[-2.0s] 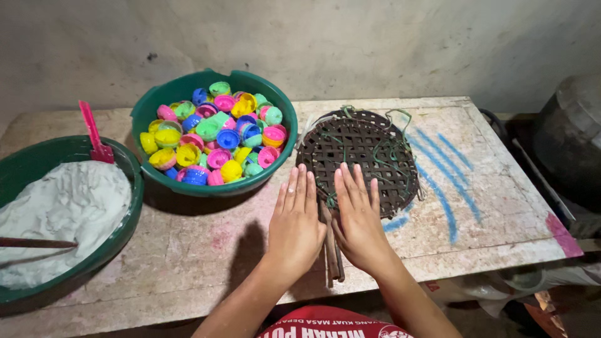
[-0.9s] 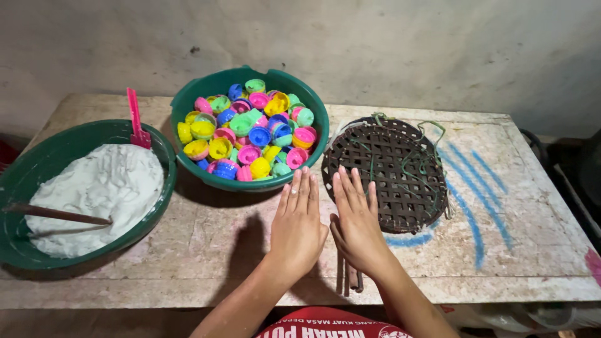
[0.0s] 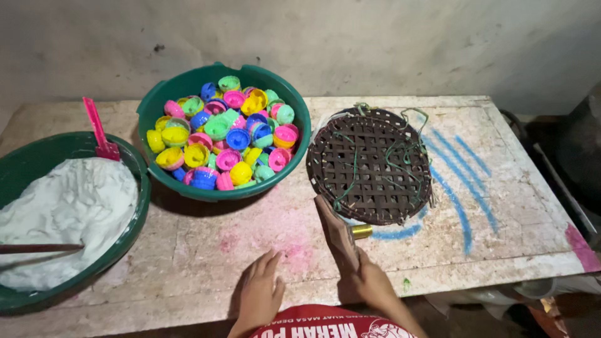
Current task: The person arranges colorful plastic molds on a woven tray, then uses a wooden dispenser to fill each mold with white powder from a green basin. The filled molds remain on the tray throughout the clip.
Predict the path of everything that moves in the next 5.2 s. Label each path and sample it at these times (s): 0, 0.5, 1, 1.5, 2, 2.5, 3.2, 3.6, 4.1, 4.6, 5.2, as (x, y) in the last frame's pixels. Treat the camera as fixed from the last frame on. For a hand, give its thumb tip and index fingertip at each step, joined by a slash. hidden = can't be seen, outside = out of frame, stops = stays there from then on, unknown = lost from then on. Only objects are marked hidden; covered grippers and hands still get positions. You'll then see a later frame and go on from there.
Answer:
wooden dispenser with brass tube: (340, 235) (490, 216) (503, 213) (510, 212) (510, 212) (510, 212) (510, 212) (510, 212) (528, 209) (510, 203) (510, 203)
woven tray with green strings: (369, 166) (369, 166) (373, 162) (390, 189) (379, 198) (429, 135) (390, 142) (465, 129) (454, 135) stops
woven tray with white handles: hidden hidden hidden (387, 194) (383, 173) (355, 180) (372, 199) (422, 202) (389, 206) (382, 208) (382, 208)
dark woven tray: hidden hidden hidden (429, 136) (429, 136) (429, 136) (449, 144) (526, 132) hidden hidden hidden
left hand: (277, 282)/(275, 256) (329, 267)/(327, 243) (351, 193)/(347, 194) (372, 211)/(367, 212) (372, 214)/(370, 207) (352, 242)/(341, 226) (342, 252)/(335, 234) (396, 249)/(380, 229) (381, 265)/(378, 261) (342, 237)/(328, 219) (304, 259)/(301, 242)
right hand: (354, 275)/(360, 245) (477, 242)/(493, 231) (489, 227)/(527, 216) (437, 225)/(430, 219) (431, 229)/(429, 236) (479, 173)/(474, 167) (444, 154)/(441, 155) (507, 153)/(506, 155) (482, 213)/(479, 215) (344, 166)/(333, 146) (283, 151)/(258, 123)

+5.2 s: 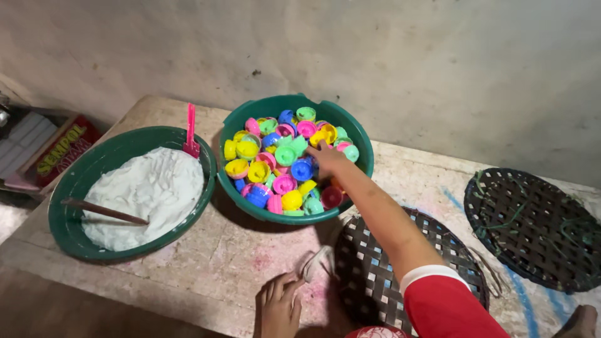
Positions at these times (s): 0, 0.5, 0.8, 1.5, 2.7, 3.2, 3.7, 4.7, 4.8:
pink plastic mold: hidden hidden hidden (377, 255) (376, 256) (371, 218) stops
blue plastic mold: hidden hidden hidden hidden (404, 290) (405, 287) (387, 217) (384, 213) (384, 213)
blue plastic mold: hidden hidden hidden hidden (366, 296) (366, 296) (366, 296) (395, 234) (388, 236)
green plastic mold: hidden hidden hidden hidden (394, 305) (394, 305) (394, 305) (377, 247) (373, 249)
left hand: (299, 298)/(302, 279) (324, 267)/(329, 253) (339, 270)/(344, 254) (372, 266)/(373, 256) (353, 260)/(351, 243) (375, 239)/(371, 215) (366, 253)/(367, 231) (380, 264)/(373, 234) (382, 268)/(371, 237)
right hand: (320, 183)/(305, 150) (319, 180)/(312, 148) (344, 190)/(343, 155) (395, 271)/(390, 258) (382, 251)/(382, 245) (415, 282)/(402, 274) (400, 224)/(404, 210) (403, 237)/(401, 228) (403, 235)/(404, 225)

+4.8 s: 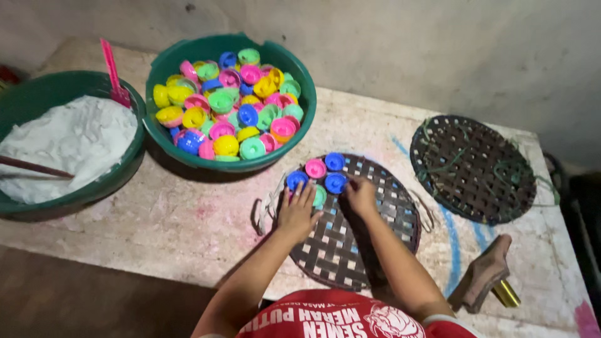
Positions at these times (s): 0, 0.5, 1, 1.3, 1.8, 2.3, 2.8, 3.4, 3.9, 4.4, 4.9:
green plastic mold: hidden hidden hidden (300, 191) (320, 251) (300, 244) (297, 244) hidden hidden (304, 252) (304, 252)
pink plastic mold: hidden hidden hidden hidden (363, 211) (363, 211) (363, 211) (363, 211) (363, 211) (365, 191) (355, 166)
pink plastic mold: hidden hidden hidden (308, 179) (354, 237) stops
yellow plastic mold: hidden hidden hidden (323, 169) (368, 223) (306, 216) (312, 220) stops
green plastic mold: hidden hidden hidden hidden hidden hidden hidden (356, 218) (333, 208) stops
left hand: (324, 212)/(315, 184) (259, 142)/(249, 115) (268, 133)/(258, 110) (309, 196)/(307, 174) (325, 254)/(331, 230) (310, 254)/(308, 233) (312, 250)/(288, 224) (349, 230)/(332, 195) (347, 219)/(329, 187) (352, 208)/(336, 178) (300, 226)/(292, 203)
right hand: (349, 182)/(351, 172) (287, 144)/(282, 109) (272, 131)/(265, 100) (319, 177)/(318, 154) (358, 229)/(376, 206) (314, 226)/(312, 198) (324, 253)/(332, 228) (367, 213)/(364, 205) (382, 210)/(381, 202) (375, 189)/(374, 186) (358, 237)/(355, 231)

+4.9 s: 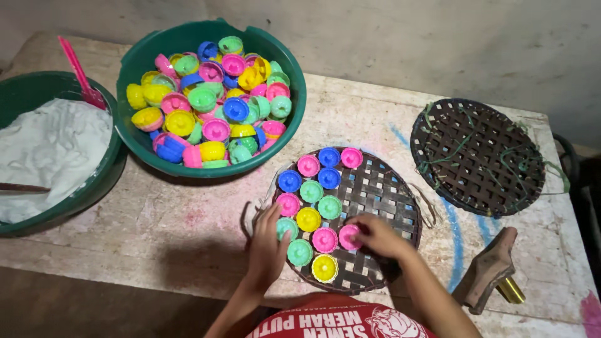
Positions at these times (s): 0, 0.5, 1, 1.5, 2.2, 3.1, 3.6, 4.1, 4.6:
pink plastic mold: (350, 237) (348, 176) hidden hidden hidden (352, 169) stops
yellow plastic mold: hidden hidden hidden hidden hidden (403, 209) (385, 161) stops
blue plastic mold: hidden hidden hidden hidden hidden hidden (404, 193) (391, 173) (394, 169)
left hand: (290, 231)/(280, 206) (266, 224)/(260, 203) (219, 147)/(199, 99) (225, 154)/(209, 116) (221, 133)/(198, 102) (380, 253)/(389, 213) (365, 196)/(369, 192) (369, 186)/(369, 180) (370, 191)/(373, 181)
right hand: (355, 234)/(351, 227) (362, 177)/(363, 168) (301, 154)/(300, 138) (247, 156)/(224, 120) (242, 151)/(232, 128) (395, 226)/(401, 198) (403, 193)/(404, 179) (390, 178)/(397, 165) (394, 197)/(397, 185)

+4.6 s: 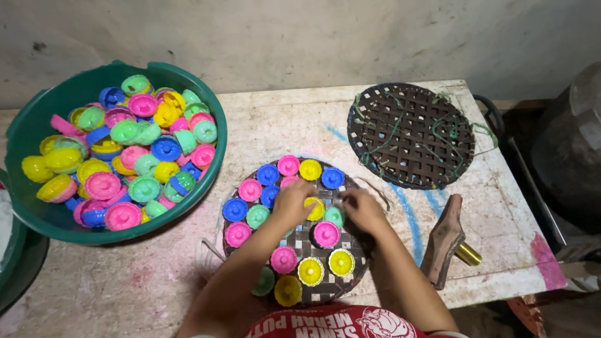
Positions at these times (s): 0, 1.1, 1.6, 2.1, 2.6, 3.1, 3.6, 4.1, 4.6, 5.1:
yellow plastic mold: (314, 208) (317, 190) stops
green plastic mold: (334, 216) (351, 185) stops
pink plastic mold: (326, 234) (324, 237) (326, 203) (377, 210) (373, 206) (369, 202) (361, 215) (361, 215) (361, 215) (353, 213)
yellow plastic mold: (310, 271) (310, 271) (310, 271) (310, 271) (310, 271) (310, 271) (320, 269) (305, 245) (303, 250) (300, 242)
yellow plastic mold: (341, 262) (341, 262) (341, 262) (341, 262) (341, 262) (341, 262) (340, 262) (318, 231) (318, 229) (321, 219)
left hand: (315, 205)/(315, 194) (306, 252)/(304, 232) (295, 246)/(290, 229) (324, 226)/(313, 194) (339, 222)/(343, 202) (323, 268)/(328, 250) (316, 277)/(318, 268) (301, 254)/(300, 243) (315, 256)/(297, 225) (217, 199)/(200, 177)
right hand: (341, 204)/(341, 190) (330, 233)/(328, 222) (332, 202)/(331, 194) (381, 208)/(380, 202) (363, 237)/(362, 228) (372, 210)/(370, 203) (348, 264)/(341, 254) (328, 236)/(325, 229) (323, 238)/(321, 229) (340, 226)/(339, 214)

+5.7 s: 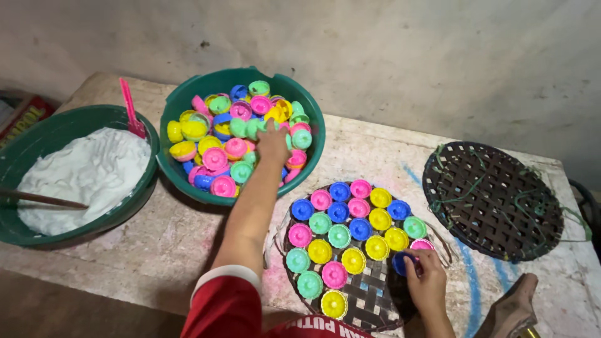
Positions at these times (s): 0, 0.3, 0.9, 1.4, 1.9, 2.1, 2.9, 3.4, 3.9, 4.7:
green plastic mold: hidden (265, 130) (397, 298) (414, 294) (436, 280) (429, 281) stops
green plastic mold: hidden hidden hidden (392, 296) (392, 296) (387, 297) (369, 287) stops
green plastic mold: hidden hidden hidden hidden hidden (418, 304) (412, 293) (412, 293) (412, 293) hidden
blue plastic mold: hidden hidden (389, 309) (396, 325) (396, 325) (396, 325) (389, 309) (388, 312) (388, 306) (387, 315)
stack of green and blue plastic molds: hidden hidden hidden hidden hidden hidden hidden hidden (274, 169) (279, 156)
left hand: (291, 156)/(288, 127) (277, 143)/(265, 120) (399, 328)/(410, 282) (385, 290)/(394, 282) (382, 289)/(393, 284) (374, 313)/(377, 303) (361, 300)/(366, 292) (278, 176)/(274, 160) (276, 178)/(273, 157) (274, 169)/(267, 149)
right hand: (406, 260)/(407, 251) (418, 264)/(418, 256) (390, 305)/(404, 279) (419, 300)/(425, 284) (450, 286)/(451, 275) (430, 302)/(433, 293) (384, 310)/(387, 304) (387, 304)/(387, 296) (395, 306)/(393, 299) (379, 280)/(378, 269)

